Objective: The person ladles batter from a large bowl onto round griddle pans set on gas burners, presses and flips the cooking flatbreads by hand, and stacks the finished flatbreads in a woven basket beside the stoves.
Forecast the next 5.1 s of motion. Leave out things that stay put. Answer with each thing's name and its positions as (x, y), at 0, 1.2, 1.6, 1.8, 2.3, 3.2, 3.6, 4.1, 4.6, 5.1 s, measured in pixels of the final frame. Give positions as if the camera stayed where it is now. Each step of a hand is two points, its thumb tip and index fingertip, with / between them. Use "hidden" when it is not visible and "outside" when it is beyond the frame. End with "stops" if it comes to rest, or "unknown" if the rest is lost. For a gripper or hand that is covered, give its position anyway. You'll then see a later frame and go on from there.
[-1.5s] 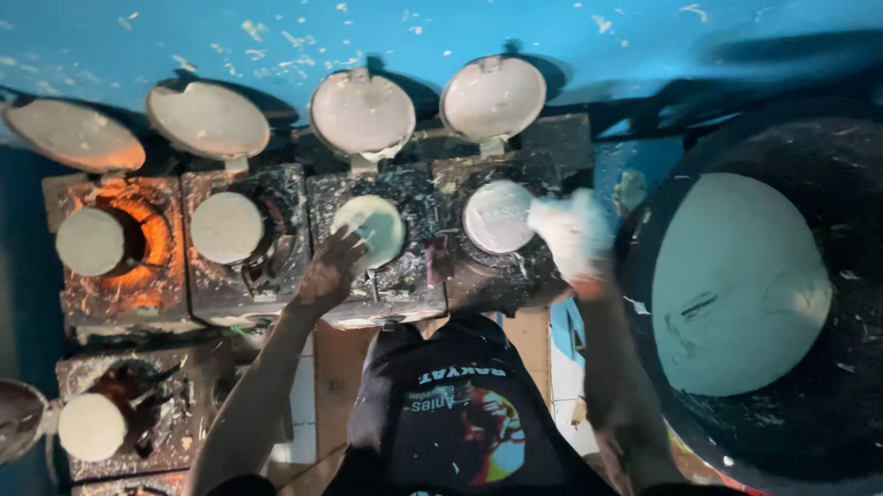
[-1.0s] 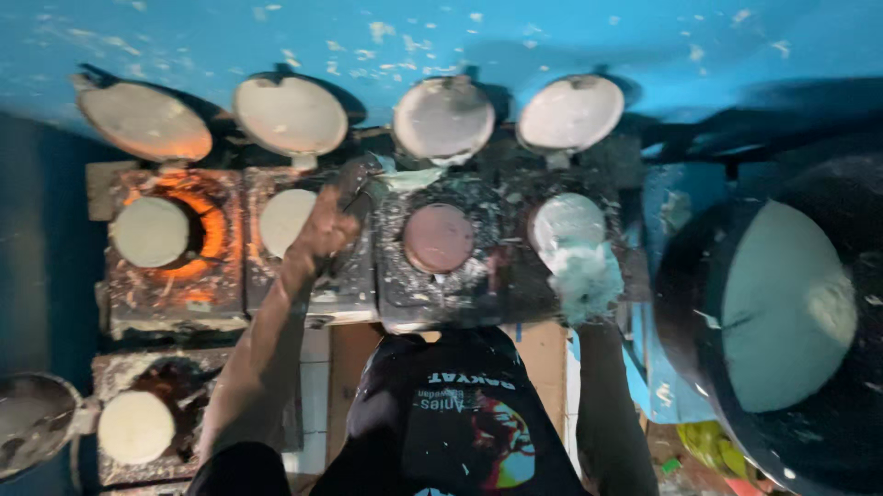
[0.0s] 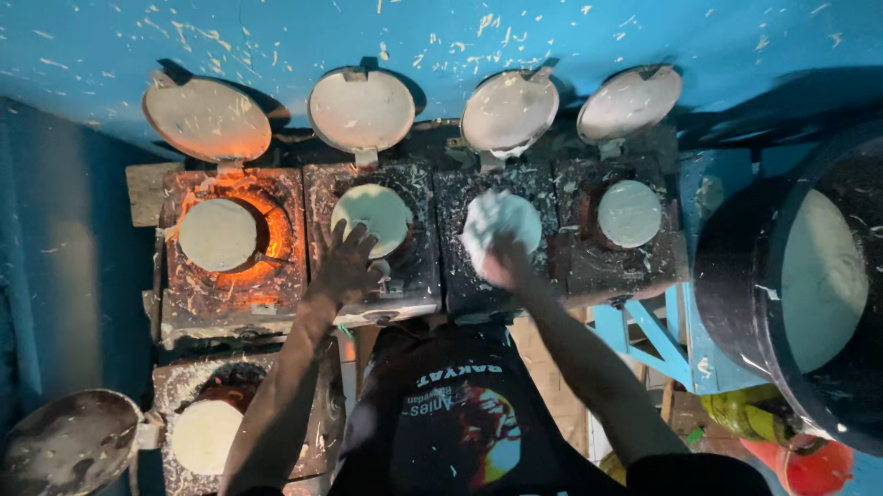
lump of sticky white dough: (499, 229) (570, 208) (499, 235) (394, 223) (369, 208) (397, 200) (436, 173) (445, 176) (384, 202) (206, 222)
stack of thin flatbreads: (371, 220) (352, 221) (204, 297) (150, 402) (223, 417) (227, 435) (213, 443) (205, 458) (205, 458) (215, 439)
thin round flatbread: (218, 234) (218, 234) (218, 234) (218, 234) (218, 234) (218, 234) (218, 234) (217, 241) (126, 287) hidden
left hand: (381, 271)/(373, 239) (379, 224)/(357, 215) (202, 344)/(190, 337) (174, 453)/(144, 450) (233, 457)/(213, 449) (225, 453)/(191, 447) (207, 412)/(170, 397) (268, 247)/(218, 237) (104, 311)/(96, 306) (235, 464)/(209, 456)
right hand: (469, 250)/(473, 229) (594, 169)/(553, 175) (500, 188)/(470, 210) (385, 233)/(370, 227) (360, 231)/(369, 218) (377, 212)/(388, 199) (425, 176)/(436, 164) (456, 143)/(432, 146) (378, 160)/(355, 174) (206, 254)/(201, 243)

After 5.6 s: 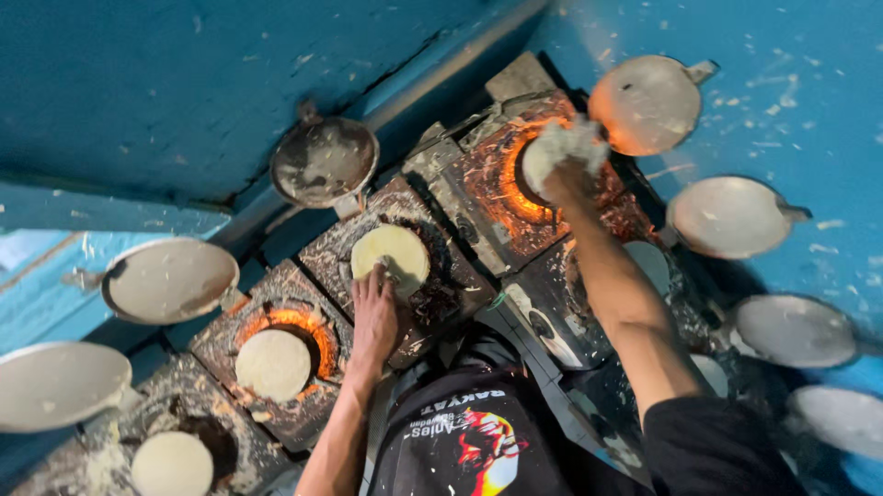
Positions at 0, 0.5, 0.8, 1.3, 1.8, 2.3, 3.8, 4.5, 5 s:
lump of sticky white dough: (566, 149) (551, 156) (508, 165) (548, 249) (469, 275) (404, 265) (465, 184) (409, 311) (275, 350)
stack of thin flatbreads: (390, 260) (387, 257) (382, 256) (383, 255) (266, 294) (286, 341) (284, 348) (195, 372) (187, 450)
left hand: (393, 303)/(390, 277) (404, 297)/(392, 271) (404, 300)/(386, 274) (400, 289)/(386, 266) (276, 357)/(255, 332) (300, 397)/(285, 376) (313, 400)/(287, 369) (171, 429)/(146, 420) outside/(176, 491)
right hand: (539, 175)/(554, 169) (551, 158)/(555, 153) (501, 178)/(503, 167) (552, 224)/(533, 216) (452, 262)/(441, 254) (400, 293)/(394, 271) (438, 187)/(405, 203) (398, 279)/(371, 278) (274, 367)/(243, 346)

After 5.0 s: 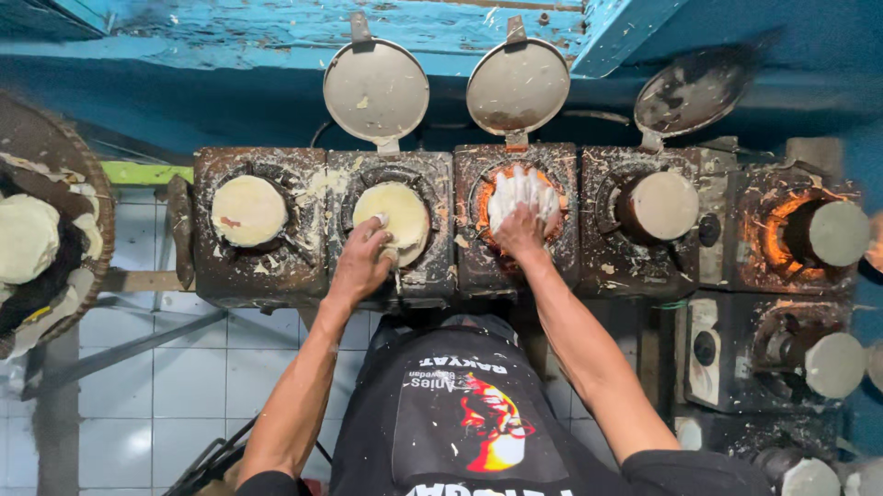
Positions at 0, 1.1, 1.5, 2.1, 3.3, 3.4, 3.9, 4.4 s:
lump of sticky white dough: (523, 200) (513, 205) (458, 225) (511, 270) (372, 236) (404, 221) (363, 215) (463, 269)
stack of thin flatbreads: (390, 220) (390, 232) (391, 231) (267, 154) (253, 209) (251, 203) (257, 212) (200, 190)
left hand: (390, 256)/(389, 238) (379, 287)/(388, 253) (384, 279)/(390, 252) (257, 185)/(255, 164) (273, 250)/(262, 228) (264, 243)/(254, 226) (277, 264)/(260, 231) (184, 206)/(170, 197)
right hand: (510, 211)/(501, 178) (487, 215)/(484, 189) (447, 224)/(449, 198) (515, 238)/(498, 231) (350, 239)/(341, 229) (371, 230)/(368, 218) (343, 207)/(365, 190) (482, 237)/(460, 238)

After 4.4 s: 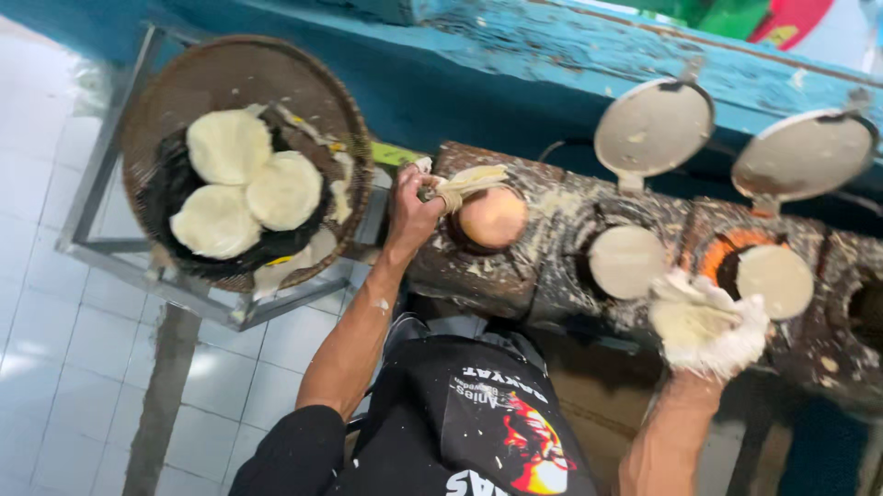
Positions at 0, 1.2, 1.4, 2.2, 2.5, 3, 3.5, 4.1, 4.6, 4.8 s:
lump of sticky white dough: (706, 325) (526, 275) (543, 279) (495, 215) (527, 207) (516, 213) (588, 229) (579, 392) outside outside
stack of thin flatbreads: (466, 183) (276, 189) (284, 185) (289, 193) (289, 193) (289, 193) (289, 193) hidden hidden hidden
left hand: (450, 195)/(435, 183) (286, 212)/(271, 182) (299, 213)/(282, 180) (332, 295)/(333, 272) (330, 281)/(331, 258) (338, 291)/(344, 271) (355, 289)/(364, 268) (446, 332)/(465, 330) (551, 425)/(557, 426) (593, 461)/(600, 468)
right hand: (742, 299)/(711, 293) (557, 247)/(525, 238) (552, 254)/(527, 244) (462, 222)/(476, 207) (500, 202)/(519, 193) (491, 199)/(510, 187) (613, 206)/(595, 195) (575, 384)/(575, 355) outside outside

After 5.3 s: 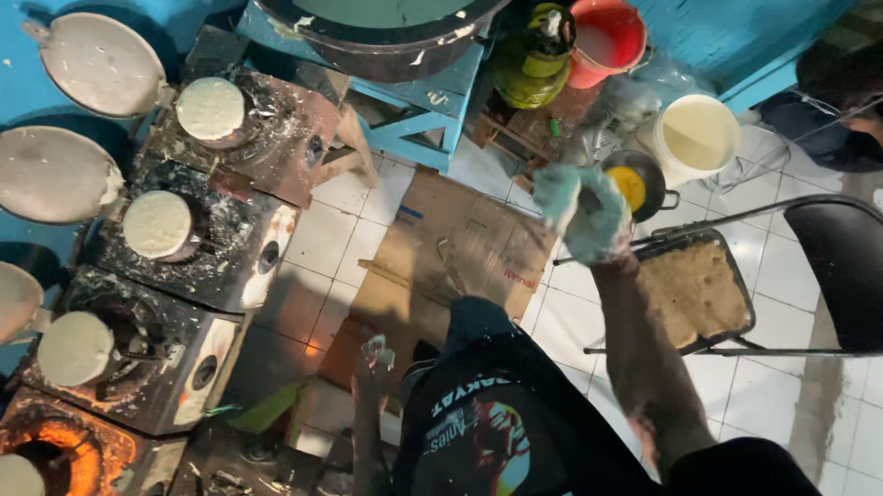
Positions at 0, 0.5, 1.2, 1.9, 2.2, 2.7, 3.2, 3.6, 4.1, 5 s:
lump of sticky white dough: (582, 211) (463, 122) (383, 61) (390, 66) outside outside outside outside outside (205, 105)
thin round flatbread: (211, 109) (211, 109) (211, 109) (211, 109) (211, 109) (211, 109) (211, 109) (201, 105) (143, 201) (169, 243)
left hand: (388, 353)/(381, 340) (365, 182)/(359, 169) (361, 31)/(345, 13) (356, 16)/outside (357, 18)/(346, 0) (355, 14)/outside (149, 98)/(143, 107) (187, 77)/(147, 79) (131, 192)/(101, 199) (194, 208)/(148, 213)

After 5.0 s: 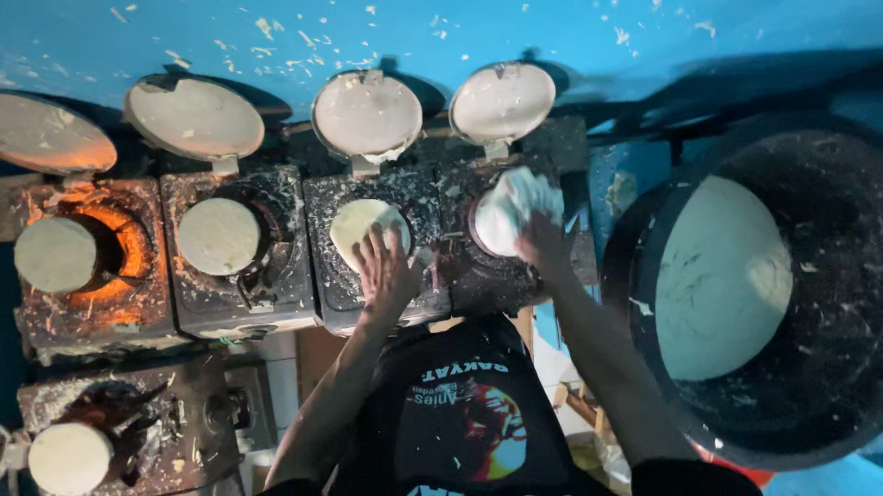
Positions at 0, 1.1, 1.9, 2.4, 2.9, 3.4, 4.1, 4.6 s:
lump of sticky white dough: (521, 207) (572, 197) (448, 256) (375, 244) (368, 253) (348, 251) (448, 204) (436, 222)
thin round flatbread: (370, 234) (362, 230) (205, 186) (227, 229) (231, 225) (227, 225) (219, 226) (195, 219)
left hand: (417, 254)/(391, 221) (411, 248)/(377, 226) (224, 224)/(209, 205) (251, 269)/(227, 237) (240, 260)/(229, 235) (246, 258)/(232, 236) (255, 258)/(225, 233) (164, 246)/(165, 232)
right hand: (518, 227)/(522, 213) (598, 157)/(564, 161) (434, 263)/(426, 255) (355, 270)/(357, 249) (349, 286)/(355, 263) (320, 275)/(328, 249) (469, 172)/(444, 175) (434, 195)/(420, 192)

